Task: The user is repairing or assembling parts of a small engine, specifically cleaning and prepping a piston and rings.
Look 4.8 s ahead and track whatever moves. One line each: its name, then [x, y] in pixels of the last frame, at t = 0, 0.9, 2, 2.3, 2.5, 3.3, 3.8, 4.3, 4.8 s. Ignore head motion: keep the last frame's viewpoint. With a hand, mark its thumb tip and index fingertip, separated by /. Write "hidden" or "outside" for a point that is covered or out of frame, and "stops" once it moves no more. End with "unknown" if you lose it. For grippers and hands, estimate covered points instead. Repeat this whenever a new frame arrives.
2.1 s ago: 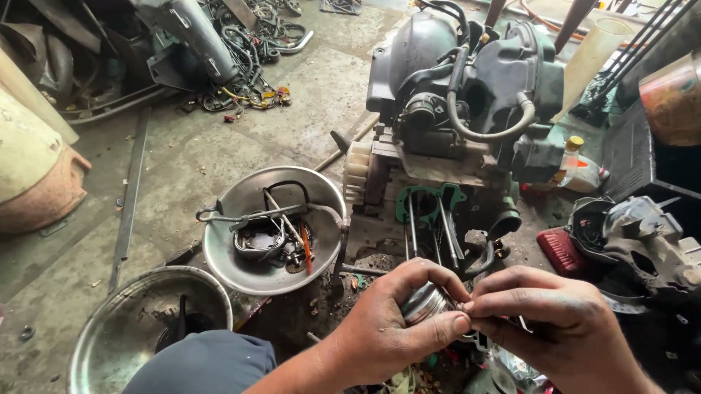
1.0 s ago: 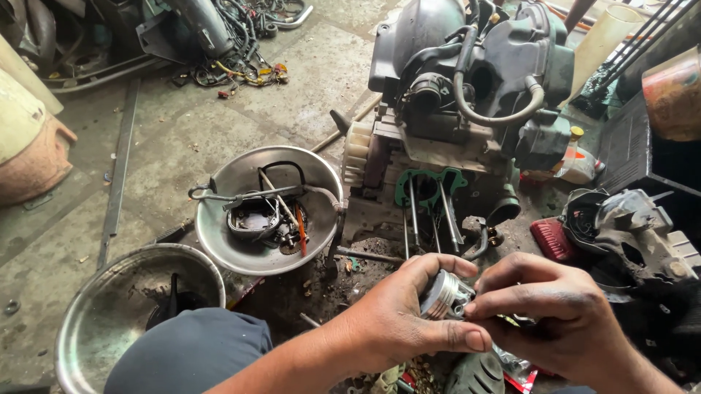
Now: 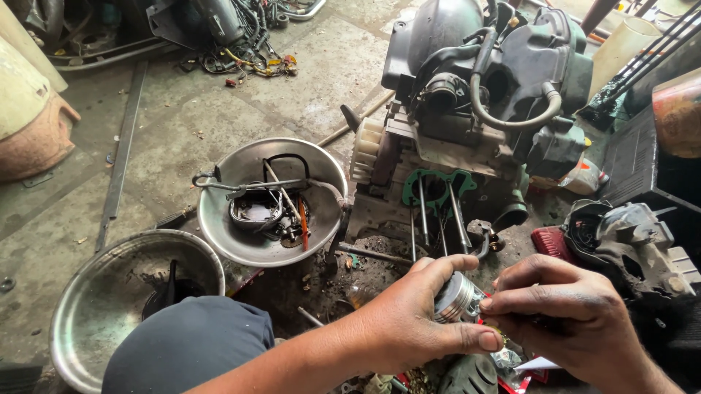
silver piston: [460, 300] [458, 302] [449, 317] [398, 312] [350, 322] [289, 356] [294, 337] [269, 364] [273, 364]
small red-handled screwdriver: hidden hidden hidden hidden hidden outside outside outside [216, 385]
left hand: [499, 348]/[470, 260] [484, 340]/[466, 255] [450, 359]/[434, 218] [407, 357]/[395, 262] [357, 356]/[348, 277] outside outside outside/[240, 351] [271, 391]/[267, 352]
right hand: [499, 327]/[492, 307] [485, 334]/[478, 313] [474, 340]/[448, 296] [425, 329]/[410, 286] [373, 335]/[358, 298] [311, 369]/[296, 340] [316, 351]/[304, 319] [277, 388]/[265, 352] [290, 377]/[286, 337]

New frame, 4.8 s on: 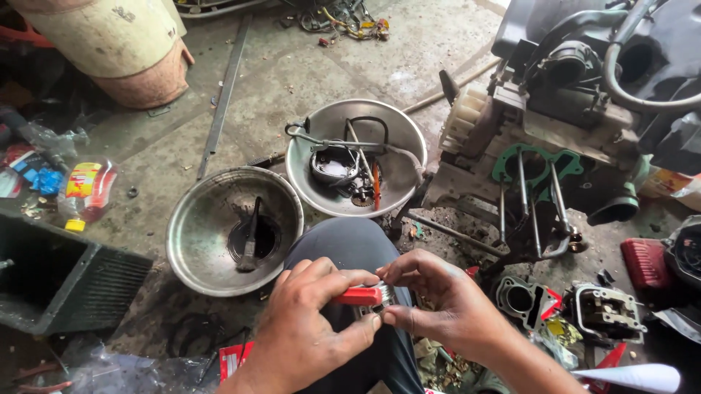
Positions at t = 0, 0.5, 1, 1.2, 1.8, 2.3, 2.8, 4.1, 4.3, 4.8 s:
silver piston: [375, 300] [369, 289] [366, 287] [370, 286] [483, 302] [531, 263] [527, 286] [526, 292] [520, 292] [516, 280]
small red-handled screwdriver: [353, 297] [378, 290] [442, 296] [440, 286] outside [593, 269] [552, 300] [550, 308] [546, 305] [581, 331]
left hand: [374, 323]/[372, 287] [374, 311]/[365, 276] [369, 303]/[363, 269] [370, 304]/[384, 264] [471, 321]/[498, 279] [524, 277]/[551, 244] [524, 304]/[545, 273] [533, 320]/[561, 272] [525, 321]/[559, 275] [520, 299]/[540, 242]
right hand: [388, 316]/[386, 279] [420, 313]/[418, 291] [476, 298]/[465, 279] [464, 303]/[445, 280] outside [601, 301]/[574, 284] [545, 319]/[559, 321] [534, 327]/[545, 312] [531, 326]/[547, 313] [542, 322]/[537, 294]

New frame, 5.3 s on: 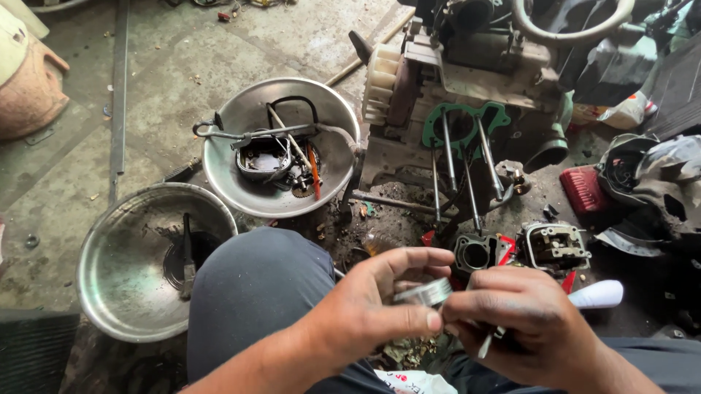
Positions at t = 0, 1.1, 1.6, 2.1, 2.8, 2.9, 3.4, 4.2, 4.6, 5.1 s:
silver piston: [425, 295] [430, 303] [431, 304] [423, 298] [278, 311] [273, 309] [263, 305] stops
small red-handled screwdriver: [491, 339] [505, 315] [508, 334] [504, 314] [318, 311] [307, 309] [295, 301] [292, 298] hidden hidden
left hand: [437, 319]/[453, 263] [447, 327]/[457, 279] [447, 330]/[452, 269] [436, 320]/[445, 268] [282, 329]/[292, 279] [278, 327]/[289, 279] [268, 321]/[280, 273] [270, 321]/[276, 269] [272, 318]/[277, 271] [272, 314]/[277, 268]
right hand: [454, 332]/[448, 312] [460, 328]/[458, 311] [467, 337]/[461, 313] [460, 330]/[459, 301] [321, 317]/[343, 298] [311, 316]/[336, 292] [297, 319]/[314, 288] [291, 312]/[301, 287] [292, 309]/[308, 287] [295, 311]/[309, 289]

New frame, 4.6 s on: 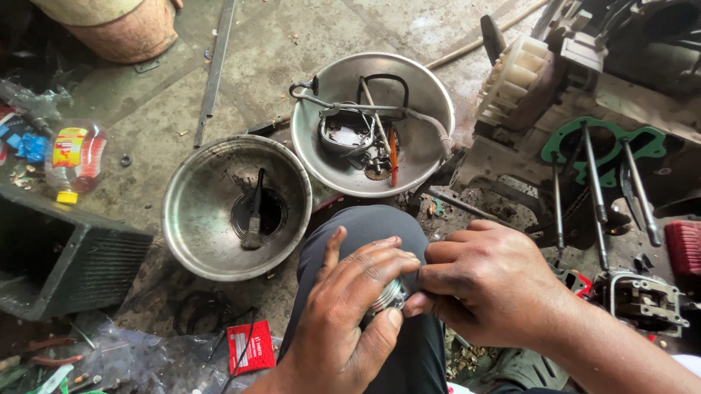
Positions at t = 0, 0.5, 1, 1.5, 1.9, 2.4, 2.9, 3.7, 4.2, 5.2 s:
silver piston: [388, 297] [389, 296] [392, 296] [399, 305] [385, 299] [398, 309] [324, 307] [409, 309] [414, 281] [435, 297]
small red-handled screwdriver: hidden hidden hidden [431, 320] [461, 316] [455, 302] hidden hidden hidden [472, 307]
left hand: [393, 315]/[407, 266] [394, 311]/[409, 263] [397, 307]/[411, 264] [405, 326]/[423, 275] [394, 317]/[407, 270] [394, 332]/[408, 276] [313, 335]/[325, 270] [414, 335]/[427, 274] [425, 306]/[422, 245] [435, 313]/[452, 266]
right hand: [410, 309]/[430, 290] [411, 312]/[427, 292] [409, 313]/[443, 308] [441, 329]/[467, 329] [469, 328]/[464, 315] [457, 312]/[451, 295] [457, 334]/[455, 328] [473, 283]/[456, 247] [426, 299]/[429, 249] [477, 313]/[470, 289]

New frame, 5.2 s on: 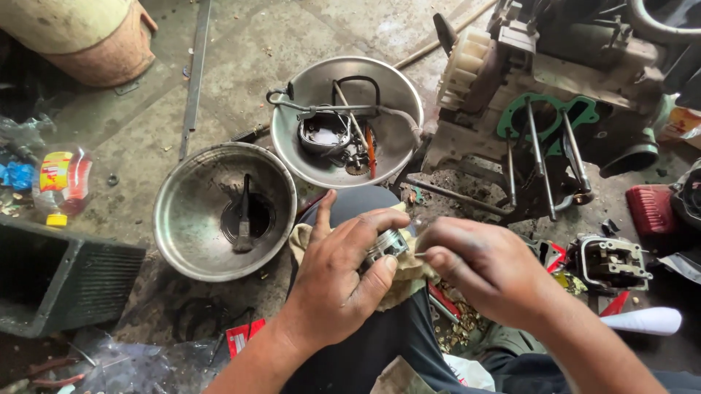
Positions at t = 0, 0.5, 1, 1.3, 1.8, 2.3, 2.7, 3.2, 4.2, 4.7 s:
silver piston: [387, 246] [384, 245] [385, 233] [386, 242] [385, 248] [382, 236] [385, 196] [384, 209] [382, 209] [379, 212]
small red-handled screwdriver: [423, 255] [406, 251] [420, 256] [428, 260] [442, 265] [424, 275] [437, 225] [437, 225] [435, 217] hidden
left hand: [388, 260]/[399, 218] [388, 261]/[394, 219] [389, 249]/[392, 213] [393, 255]/[396, 215] [390, 260]/[394, 220] [387, 252]/[397, 211] [390, 215]/[397, 177] [406, 234]/[398, 182] stops
right hand: [427, 258]/[421, 241] [416, 258]/[417, 235] [414, 244]/[402, 223] [407, 243]/[413, 227] [424, 260]/[407, 237] [407, 255]/[398, 235] [415, 222]/[411, 205] [411, 228]/[407, 211] [410, 223]/[407, 206] [406, 221]/[403, 206]

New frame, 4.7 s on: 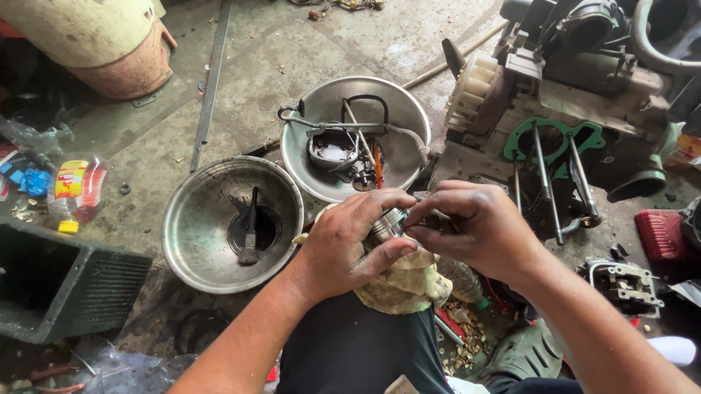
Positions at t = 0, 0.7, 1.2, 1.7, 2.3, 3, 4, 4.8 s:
silver piston: [388, 227] [389, 223] [386, 231] [385, 230] [388, 228] [390, 225] [402, 231] [401, 228]
left hand: [415, 249]/[407, 199] [394, 233]/[407, 200] [386, 245]/[403, 208] [383, 243]/[396, 211] [389, 238]/[398, 208] [391, 236]/[398, 206] [402, 241]/[412, 215] [394, 243]/[406, 213]
right hand: [415, 235]/[412, 221] [428, 213]/[433, 212] [418, 241]/[428, 226] [412, 245]/[420, 231] [408, 241]/[415, 226] [405, 242]/[416, 237] [405, 243]/[423, 252] [420, 248]/[426, 235]

